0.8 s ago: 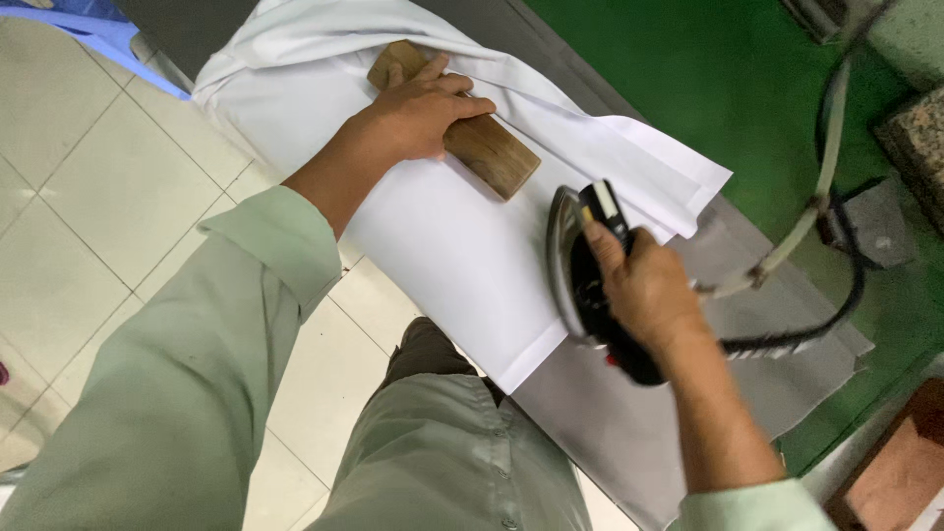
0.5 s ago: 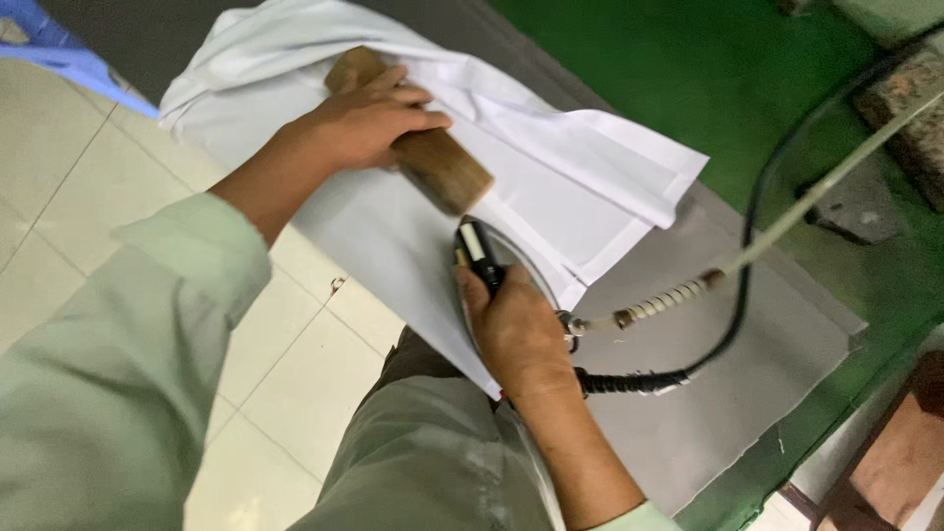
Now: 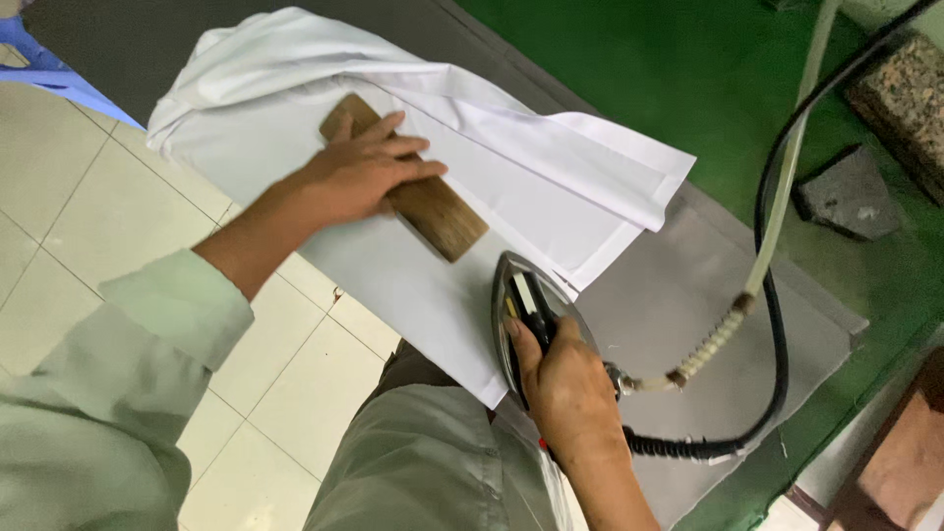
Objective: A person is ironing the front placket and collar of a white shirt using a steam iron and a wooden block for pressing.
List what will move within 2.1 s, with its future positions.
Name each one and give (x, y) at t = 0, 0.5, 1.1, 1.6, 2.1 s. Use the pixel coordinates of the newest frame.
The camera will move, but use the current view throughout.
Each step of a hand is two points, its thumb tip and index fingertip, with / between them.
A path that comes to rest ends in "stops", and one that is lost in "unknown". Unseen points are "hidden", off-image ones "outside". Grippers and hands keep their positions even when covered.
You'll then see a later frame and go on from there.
black and silver steam iron: (541, 342) (573, 373) (635, 407) (545, 286) (546, 220)
wooden pressing block: (404, 178) (457, 233) (517, 273) (383, 216) (382, 215)
left hand: (395, 210)/(441, 168) (442, 271)/(491, 224) (486, 276)/(548, 263) (376, 248)/(420, 203) (377, 246)/(419, 200)
right hand: (512, 322)/(547, 347) (563, 364)/(594, 384) (652, 389)/(666, 423) (525, 250)/(566, 271) (518, 186)/(564, 189)

